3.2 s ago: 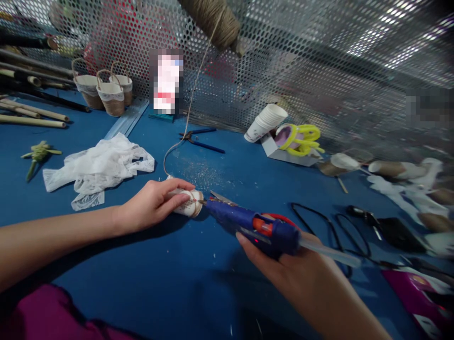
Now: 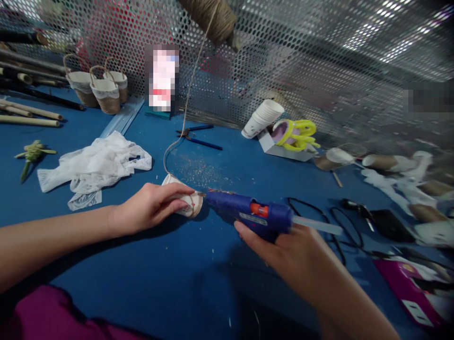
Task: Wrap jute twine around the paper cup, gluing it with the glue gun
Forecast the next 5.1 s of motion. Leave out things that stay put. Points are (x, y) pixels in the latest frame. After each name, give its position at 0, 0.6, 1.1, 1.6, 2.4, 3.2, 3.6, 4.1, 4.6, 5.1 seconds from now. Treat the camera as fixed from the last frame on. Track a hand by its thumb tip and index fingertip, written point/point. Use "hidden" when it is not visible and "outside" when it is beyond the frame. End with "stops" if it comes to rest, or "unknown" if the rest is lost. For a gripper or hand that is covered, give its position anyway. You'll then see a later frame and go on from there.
white paper cup: (184, 198) (184, 198) (186, 194) (188, 203) (190, 215) (191, 218) (192, 220) (191, 218) (181, 191) (179, 189)
blue hot glue gun: (252, 213) (252, 223) (261, 166) (237, 168) (241, 170) stops
jute twine strand: (179, 139) (179, 139) (179, 139) (179, 139) (201, 142) (206, 145) (201, 139) (197, 141) (194, 129) (194, 129)
left hand: (184, 202)/(193, 194) (182, 195)/(189, 188) (186, 210)/(194, 196) (189, 227)/(199, 212) (189, 215)/(200, 196) (187, 219)/(200, 201) (187, 224)/(203, 209) (186, 223)/(205, 209) (181, 179)/(186, 171) (183, 184)/(186, 175)
right hand: (244, 222)/(250, 246) (244, 236)/(241, 242) (247, 171)/(250, 184) (234, 165)/(235, 175) (223, 173)/(226, 174) (223, 174)/(225, 179) (213, 180)/(215, 185) (203, 188)/(205, 193) (214, 177)/(211, 182) (198, 198)/(199, 199)

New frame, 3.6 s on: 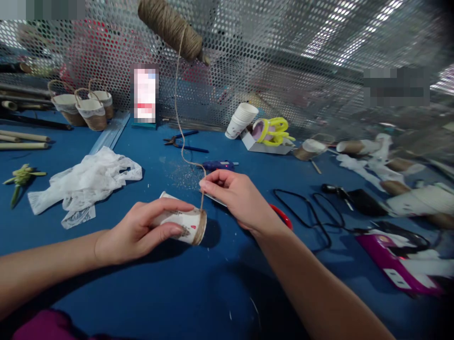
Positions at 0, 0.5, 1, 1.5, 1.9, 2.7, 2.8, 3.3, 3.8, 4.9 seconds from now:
white paper cup: (182, 221) (180, 219) (170, 195) (169, 194) (170, 193) (179, 202) stops
jute twine strand: (183, 146) (180, 149) (166, 140) stops
left hand: (179, 226)/(192, 210) (176, 225)/(192, 208) (168, 184)/(173, 177) (172, 189)/(175, 180) (172, 196)/(176, 184) (177, 211)/(185, 184) (177, 200)/(183, 184) (177, 207)/(187, 193) (176, 208)/(186, 190) (175, 205)/(186, 185)
right hand: (199, 182)/(202, 186) (192, 190)/(194, 195) (200, 179)/(199, 184) (187, 200)/(189, 201) (188, 200)/(189, 202) (203, 201)/(205, 206) (199, 207)/(204, 213) (194, 210)/(198, 212) (194, 207)/(198, 209) (201, 193)/(201, 194)

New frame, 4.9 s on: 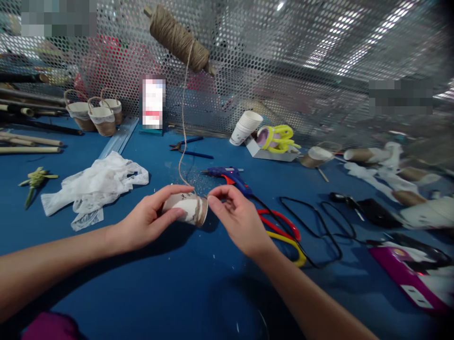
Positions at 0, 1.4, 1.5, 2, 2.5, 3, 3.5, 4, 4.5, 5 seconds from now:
white paper cup: (186, 208) (177, 206) (178, 205) stops
blue hot glue gun: (229, 177) (254, 188) (249, 197) (240, 218) (238, 220) (238, 222) (237, 223) (237, 225) (239, 224) (236, 226)
left hand: (181, 210)/(192, 191) (178, 195)/(180, 195) (177, 193)/(180, 194) (181, 187)/(183, 191) stops
right hand: (207, 199)/(207, 200) (237, 201)/(239, 208) (233, 213)/(227, 212) (227, 223)/(230, 223) (231, 225)/(236, 232) (231, 228)/(236, 238) (232, 224)/(230, 235) (232, 227)/(231, 239) (234, 222)/(231, 236) (234, 226)/(236, 244)

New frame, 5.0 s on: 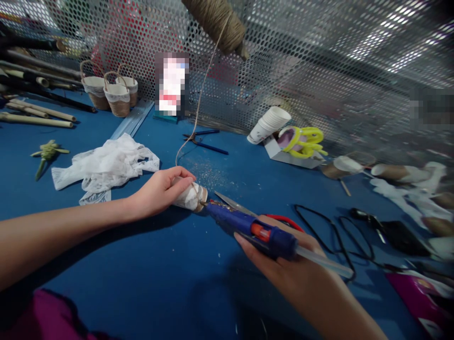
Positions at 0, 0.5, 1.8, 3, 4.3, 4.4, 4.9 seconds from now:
blue hot glue gun: (254, 230) (254, 230) (254, 214) (258, 226) (256, 231) (256, 233) (258, 223)
left hand: (194, 179)/(194, 185) (193, 180)/(194, 185) (191, 189)/(194, 189) stops
right hand: (249, 229)/(250, 248) (246, 231)/(249, 244) (253, 215)/(236, 226) (251, 223)/(246, 234) (248, 233)/(246, 258) (249, 232)/(247, 256) (250, 223)/(241, 223)

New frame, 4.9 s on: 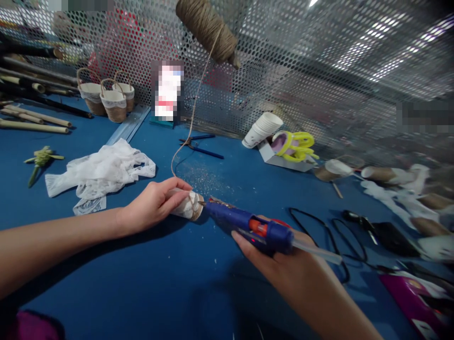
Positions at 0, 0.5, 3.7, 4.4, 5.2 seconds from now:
white paper cup: (186, 204) (186, 203) (187, 205) (189, 207) (187, 217)
blue hot glue gun: (252, 228) (249, 235) (250, 203) (251, 181) (255, 185)
jute twine strand: (188, 138) (188, 138) (188, 138) (188, 138) (208, 146)
left hand: (187, 193)/(189, 194) (186, 191)/(188, 192) (185, 200)/(190, 196) (185, 200)/(194, 177) (189, 198)/(194, 177)
right hand: (244, 228)/(236, 228) (240, 243)/(237, 257) (237, 209)/(241, 220) (248, 180)/(253, 190) (214, 185)/(214, 188)

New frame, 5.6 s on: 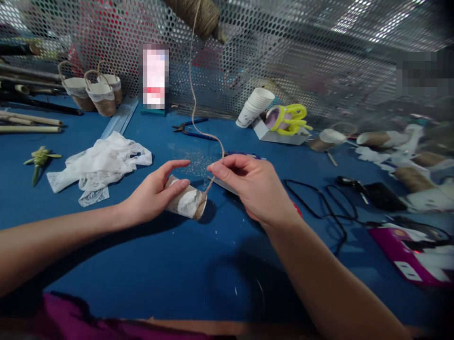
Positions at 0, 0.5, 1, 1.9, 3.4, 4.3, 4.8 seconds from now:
white paper cup: (186, 199) (188, 200) (188, 200) (189, 198) (183, 184) (194, 198) (192, 199)
jute twine strand: (198, 130) (196, 133) (192, 133) (189, 136) (185, 124) (192, 133) (187, 130)
left hand: (188, 180)/(190, 164) (188, 186)/(193, 166) (186, 193)/(195, 172) (183, 189)/(193, 169) (189, 175)/(192, 161) (193, 204)/(206, 179) (191, 205)/(199, 190)
right hand: (210, 167)/(210, 172) (205, 168)/(209, 176) (202, 172)/(205, 181) (196, 175)/(199, 185) (201, 200)/(206, 201) (209, 181)/(201, 178) (206, 184)/(201, 178)

